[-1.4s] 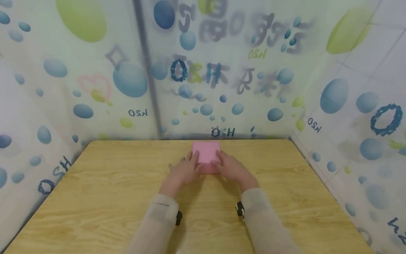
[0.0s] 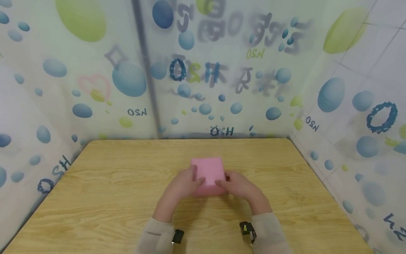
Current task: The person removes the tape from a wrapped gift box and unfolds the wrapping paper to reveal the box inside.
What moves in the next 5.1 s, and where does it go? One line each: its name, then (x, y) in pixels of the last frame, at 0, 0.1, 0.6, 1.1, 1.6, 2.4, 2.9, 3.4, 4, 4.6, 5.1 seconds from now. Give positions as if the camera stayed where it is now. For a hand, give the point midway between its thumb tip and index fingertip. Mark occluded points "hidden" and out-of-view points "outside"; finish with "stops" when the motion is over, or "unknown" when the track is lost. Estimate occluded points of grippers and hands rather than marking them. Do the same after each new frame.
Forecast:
pink wrapped gift box: (208, 176) (209, 176) (209, 178) (212, 178) (209, 179) (207, 179) (206, 179) (203, 181) (210, 186) stops
left hand: (196, 172) (196, 173) (198, 173) (202, 174) (204, 164) (206, 169) (198, 169) (187, 172) (196, 181) stops
right hand: (215, 180) (214, 180) (217, 175) (225, 165) (218, 167) (213, 169) (211, 176) (207, 178) (214, 180) stops

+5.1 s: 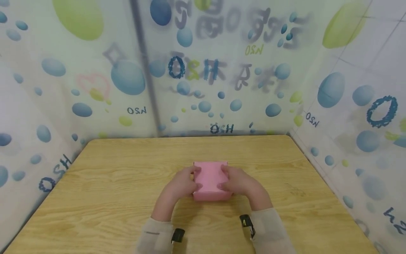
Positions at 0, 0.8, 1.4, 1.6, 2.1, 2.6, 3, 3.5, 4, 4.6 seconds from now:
left hand: (197, 177) (201, 174) (199, 175) (198, 177) (195, 178) (192, 176) (187, 177) (182, 180) (174, 181) (166, 177)

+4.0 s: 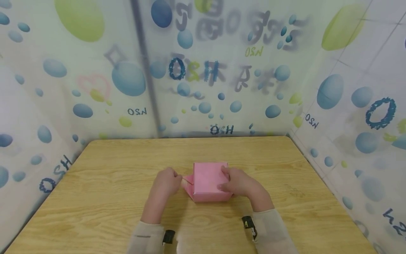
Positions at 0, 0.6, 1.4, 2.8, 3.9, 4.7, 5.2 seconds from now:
left hand: (174, 181) (167, 177) (189, 200) (192, 176) (195, 180) (194, 182) (191, 180)
right hand: (216, 178) (216, 178) (214, 161) (212, 174) stops

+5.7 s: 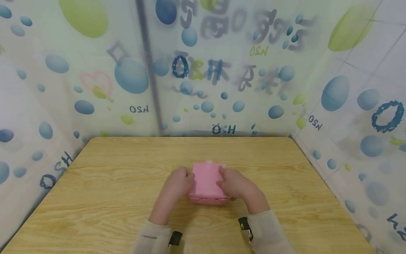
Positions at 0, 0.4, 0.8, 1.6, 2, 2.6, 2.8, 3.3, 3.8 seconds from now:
left hand: (186, 179) (179, 178) (175, 179) (173, 182) (173, 178) (181, 202) (185, 205) (184, 189) (189, 184)
right hand: (214, 175) (214, 175) (214, 175) (214, 175) (214, 175) (216, 173) (217, 169) (222, 171) (220, 176)

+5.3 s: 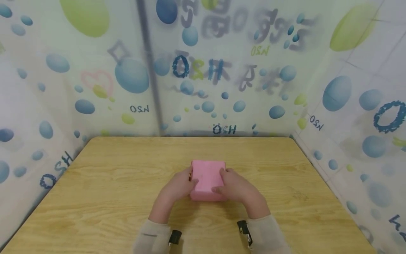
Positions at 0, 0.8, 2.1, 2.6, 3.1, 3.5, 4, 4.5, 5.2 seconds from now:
left hand: (192, 172) (192, 172) (195, 176) (192, 175) (190, 173) (188, 173) (184, 173) (183, 172) (180, 172)

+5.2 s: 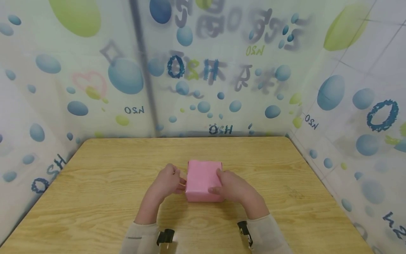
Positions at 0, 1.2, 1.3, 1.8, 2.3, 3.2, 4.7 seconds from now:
pink wrapped gift box: (205, 181) (204, 181) (204, 181) (204, 181) (204, 182) (204, 182) (205, 169)
left hand: (176, 173) (174, 171) (174, 172) (178, 173) (177, 181) (166, 171) (189, 161)
right hand: (210, 179) (210, 180) (209, 179) (210, 179) (210, 180) (211, 178) (214, 166)

